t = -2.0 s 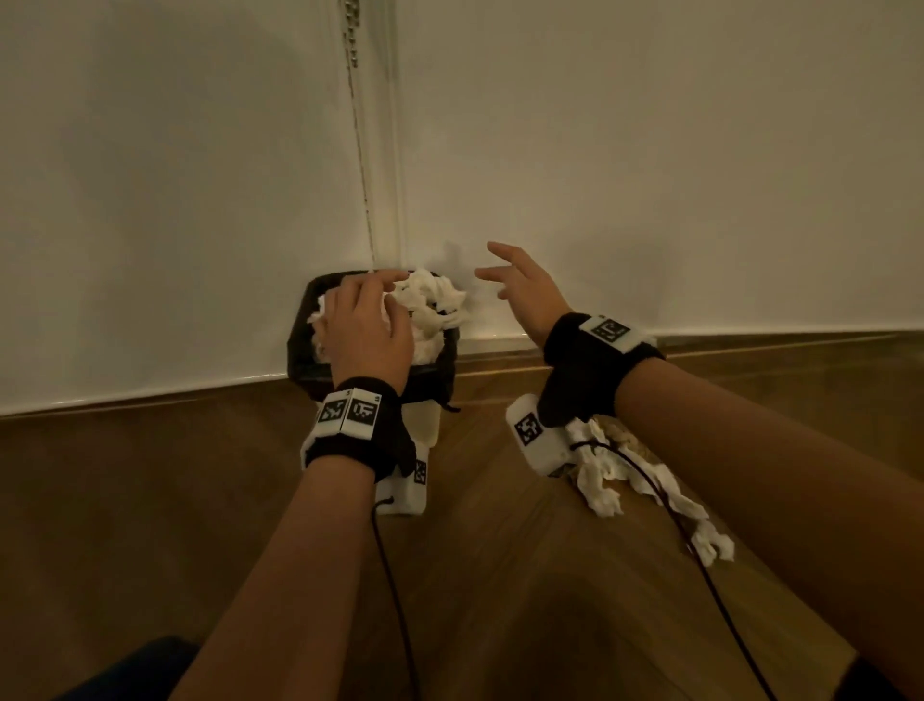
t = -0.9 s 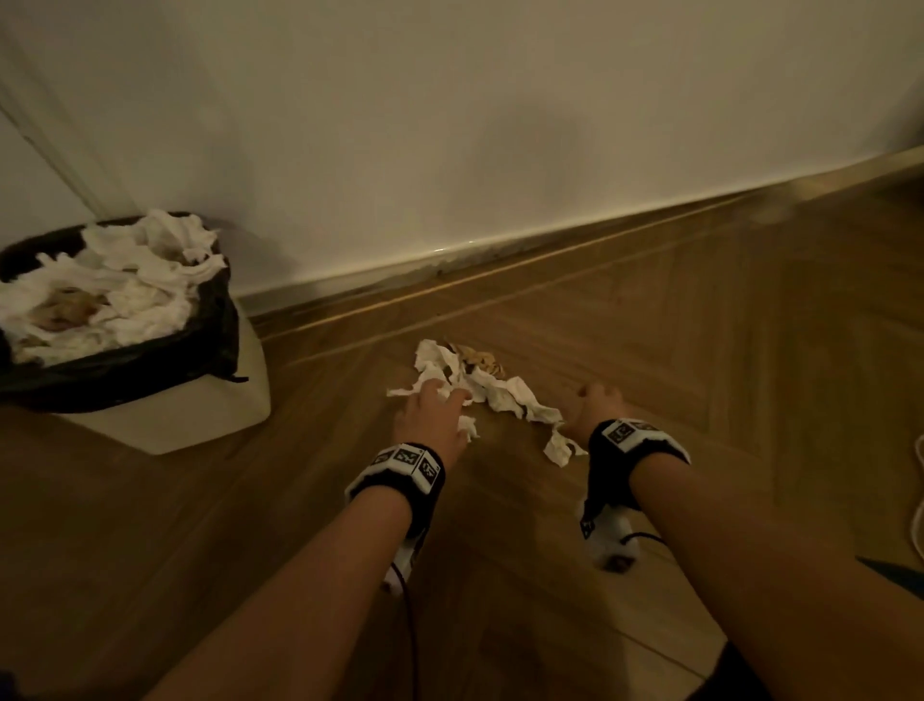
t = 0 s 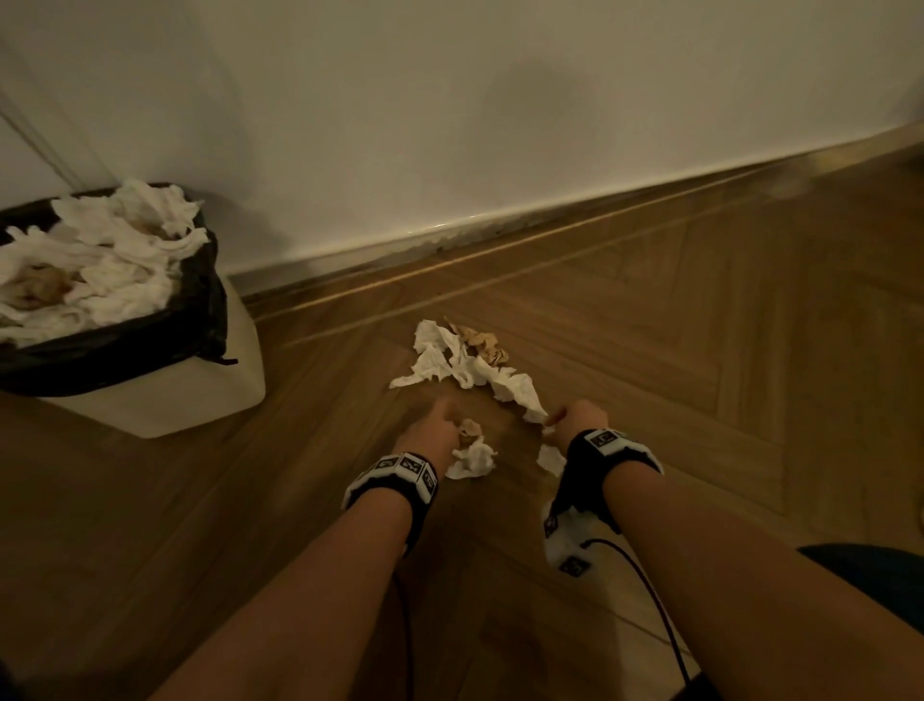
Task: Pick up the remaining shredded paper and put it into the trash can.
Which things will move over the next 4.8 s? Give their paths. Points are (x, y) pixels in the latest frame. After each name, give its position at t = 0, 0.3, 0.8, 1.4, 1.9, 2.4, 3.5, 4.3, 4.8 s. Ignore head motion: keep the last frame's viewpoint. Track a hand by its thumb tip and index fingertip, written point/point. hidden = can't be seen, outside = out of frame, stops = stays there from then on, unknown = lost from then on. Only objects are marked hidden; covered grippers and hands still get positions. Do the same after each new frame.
crumpled white paper wad: (471, 457) (459, 465) (433, 408) (301, 275) outside hidden hidden hidden hidden
small white paper scrap: (550, 460) (553, 439) (526, 372) (352, 273) (150, 216) hidden hidden hidden hidden
left hand: (450, 435)/(462, 421) (442, 442)/(439, 437) (417, 410)/(418, 409) (281, 287)/(302, 271) outside (3, 248)/(22, 244) (61, 283)/(42, 274) (6, 242)/outside (331, 272)/(340, 231)
right hand: (549, 434)/(550, 430) (555, 413)/(561, 403) (533, 368)/(525, 352) (403, 267)/(398, 248) (227, 214)/(229, 206) (114, 205)/(127, 226) (82, 314)/(106, 292) (77, 242)/(70, 190) (442, 258)/(426, 243)

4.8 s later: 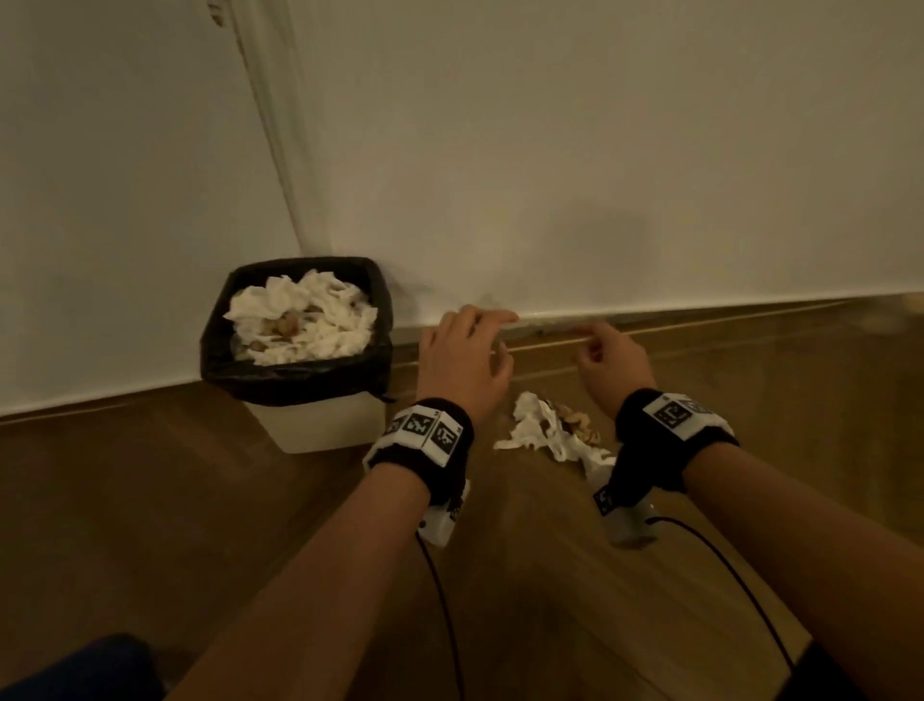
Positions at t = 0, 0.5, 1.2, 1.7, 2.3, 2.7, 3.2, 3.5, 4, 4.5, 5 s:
thin white paper strip: (520, 437) (520, 450) (519, 471) (526, 477) (514, 369) (382, 257) (288, 262) hidden hidden hidden hidden
torn white paper piece: (595, 460) (595, 460) (604, 509) (605, 463) (557, 361) (429, 267) (349, 273) hidden hidden hidden hidden
left hand: (504, 345)/(515, 316) (530, 443)/(546, 412) (509, 473)/(510, 470) (519, 468)/(520, 463) (502, 361)/(501, 358) (356, 237)/(355, 240) (263, 257)/(271, 259) (273, 276)/(276, 282) (247, 232)/(256, 179) (518, 350)/(529, 335) (564, 452)/(574, 418)
right hand: (581, 346)/(566, 332) (638, 459)/(612, 427) (599, 501)/(595, 497) (602, 463)/(597, 463) (564, 360)/(562, 348) (428, 279)/(426, 265) (364, 262)/(359, 264) (350, 284)/(336, 274) (399, 272)/(364, 233) (581, 371)/(583, 334) (642, 455)/(615, 410)

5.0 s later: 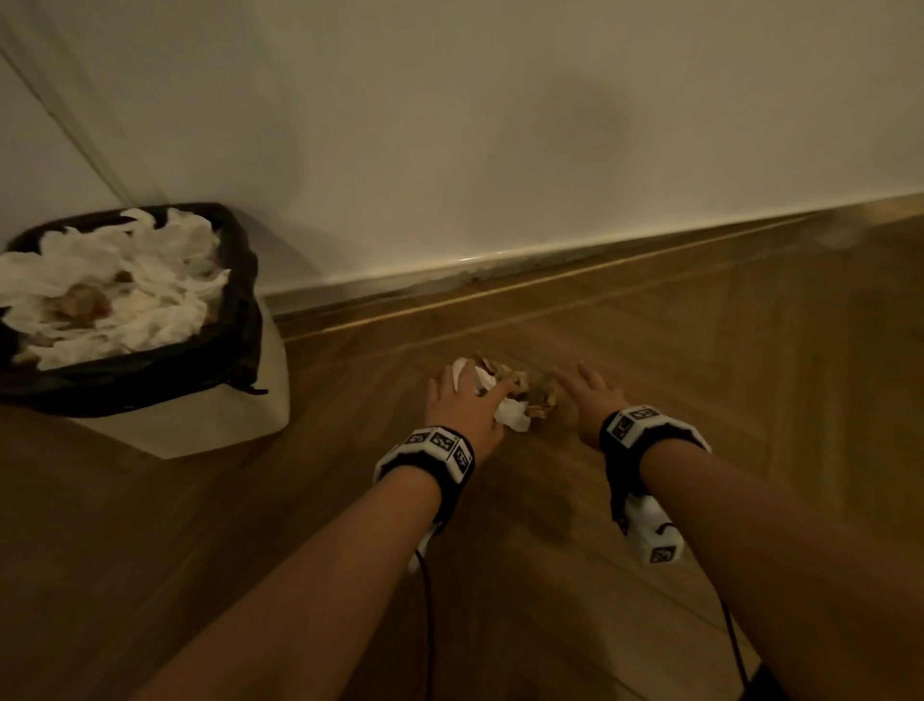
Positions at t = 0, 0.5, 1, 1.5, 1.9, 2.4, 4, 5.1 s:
twisted white paper piece: (491, 395) (491, 395) (473, 432) (471, 436) (474, 433) (457, 432) (366, 438) hidden
brown paper scraps: (523, 387) (523, 387) (523, 387) (505, 379) (569, 417) (567, 420) (602, 436) hidden
left hand: (497, 421)/(508, 381) (512, 431)/(514, 400) (468, 424)/(468, 407) (466, 424)/(461, 424) (468, 434)/(464, 424) (433, 432)/(443, 420) (356, 449)/(376, 430) outside
right hand: (585, 415)/(555, 366) (569, 413)/(536, 359) (575, 405)/(526, 359) (515, 403)/(499, 383) (598, 374)/(586, 371) (564, 422)/(564, 416) (593, 445)/(596, 458) (126, 214)/(166, 242)

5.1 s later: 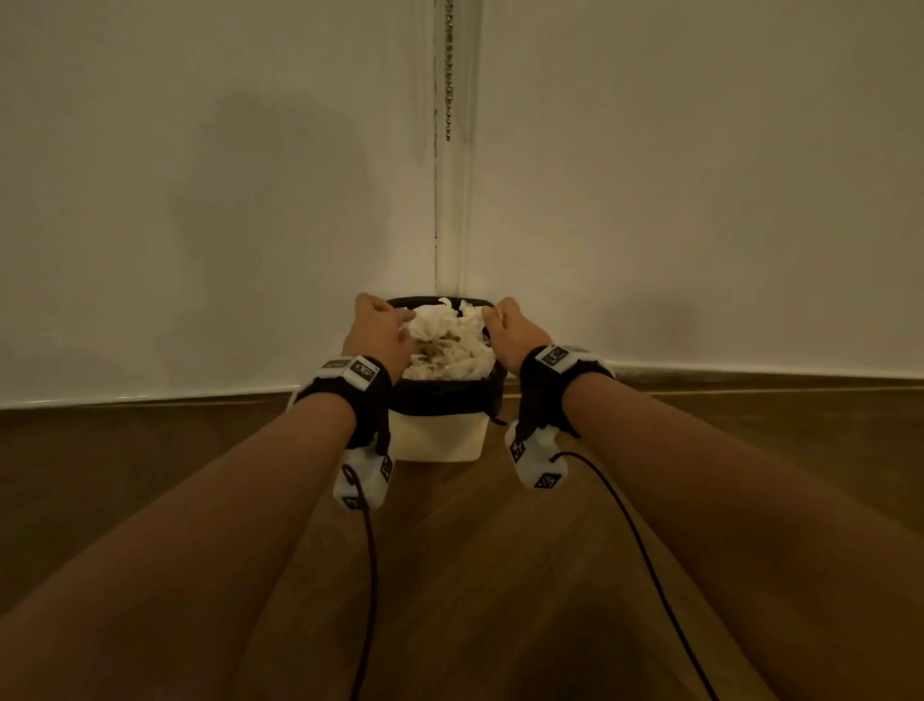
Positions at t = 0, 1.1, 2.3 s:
left hand: (403, 326)/(408, 313) (436, 362)/(428, 357) (444, 374)/(441, 366)
right hand: (491, 309)/(497, 325) (449, 412)/(448, 366) (461, 400)/(457, 381)

